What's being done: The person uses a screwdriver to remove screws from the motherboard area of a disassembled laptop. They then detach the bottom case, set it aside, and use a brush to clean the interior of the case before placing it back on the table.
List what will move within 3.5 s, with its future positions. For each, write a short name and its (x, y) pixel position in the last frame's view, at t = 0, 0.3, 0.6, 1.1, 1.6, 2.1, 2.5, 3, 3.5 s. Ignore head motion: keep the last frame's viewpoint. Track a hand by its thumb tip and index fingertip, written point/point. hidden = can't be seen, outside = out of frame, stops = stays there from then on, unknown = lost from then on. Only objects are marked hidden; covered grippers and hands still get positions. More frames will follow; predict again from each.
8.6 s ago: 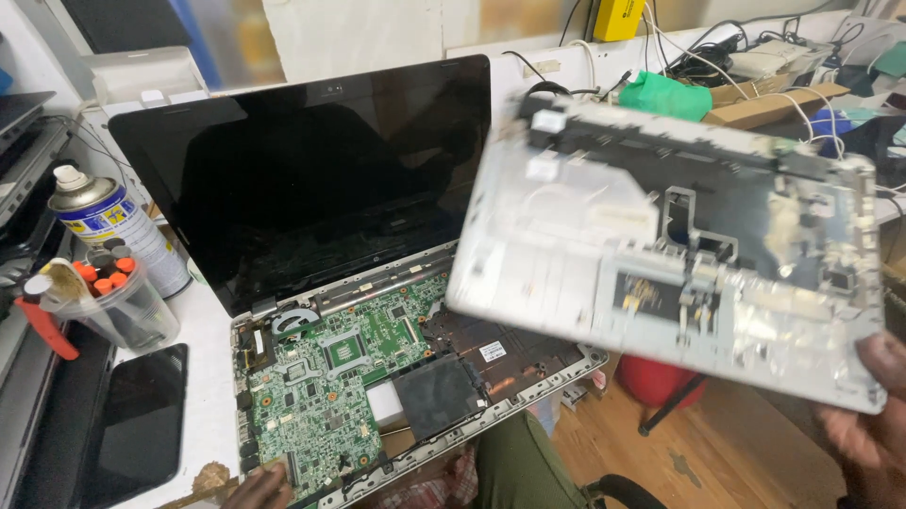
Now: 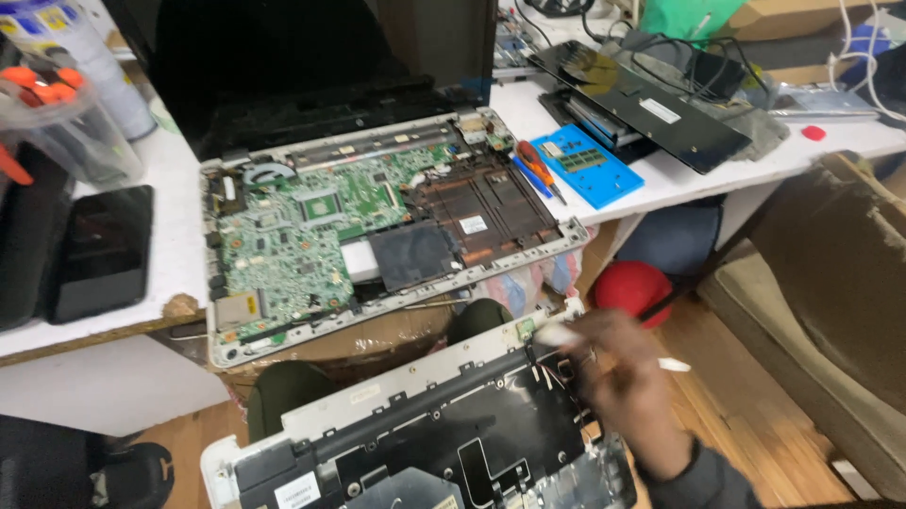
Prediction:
silver laptop palmrest case: hidden hidden hidden (456, 472) (455, 493) (436, 450) (422, 443) stops
small white-handled brush: (602, 348) (575, 326) (576, 339) (696, 303) (664, 304) (673, 352) (670, 364) stops
right hand: (586, 349)/(569, 326) (576, 336)/(574, 315) (571, 355)/(540, 343) (689, 311)/(683, 297) (651, 313)/(649, 296) (634, 355)/(620, 359) (615, 367)/(614, 376) stops

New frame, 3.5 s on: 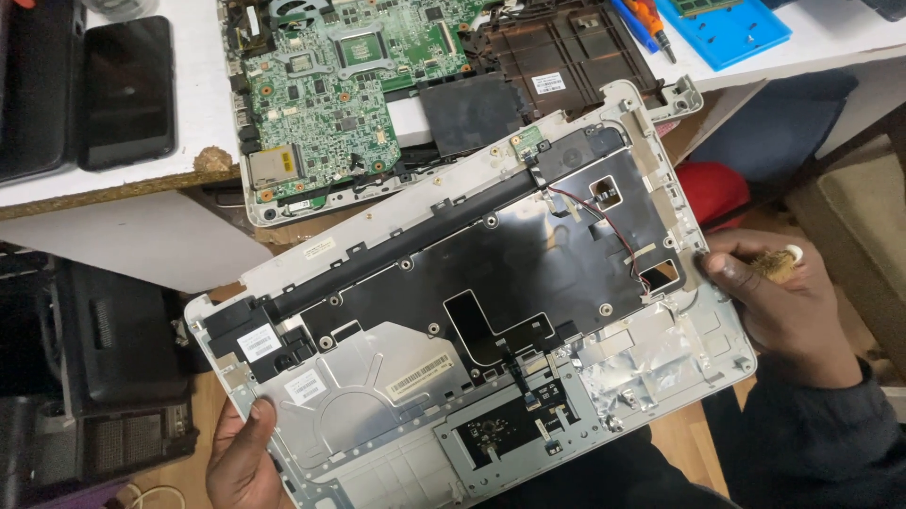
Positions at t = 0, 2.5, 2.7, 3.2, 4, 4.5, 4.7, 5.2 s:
silver laptop palmrest case: (474, 318) hidden hidden outside (534, 56) (542, 67) (532, 55) (524, 61)
small white-handled brush: (780, 262) hidden hidden (670, 297) outside (822, 148) (807, 157) (748, 168)

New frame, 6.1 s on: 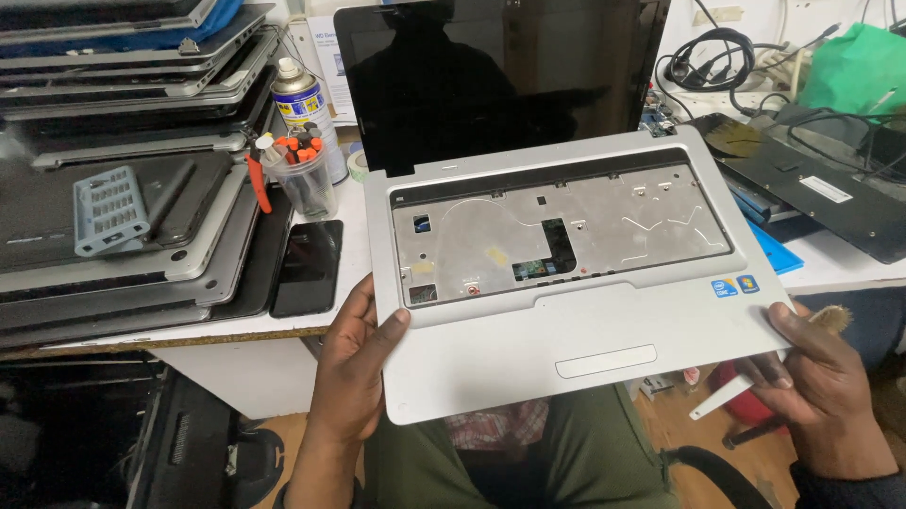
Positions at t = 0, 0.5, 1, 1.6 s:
silver laptop palmrest case: (572, 271) (630, 187) (579, 244) (551, 255)
small white-handled brush: (764, 368) (784, 354) (746, 367) (739, 353)
left hand: (402, 315)/(395, 265) (343, 309)/(337, 282) (346, 310)/(347, 288) (381, 312)/(371, 276)
right hand: (771, 312)/(742, 315) (815, 289)/(842, 297) (771, 277)/(745, 285) (751, 268)/(708, 284)

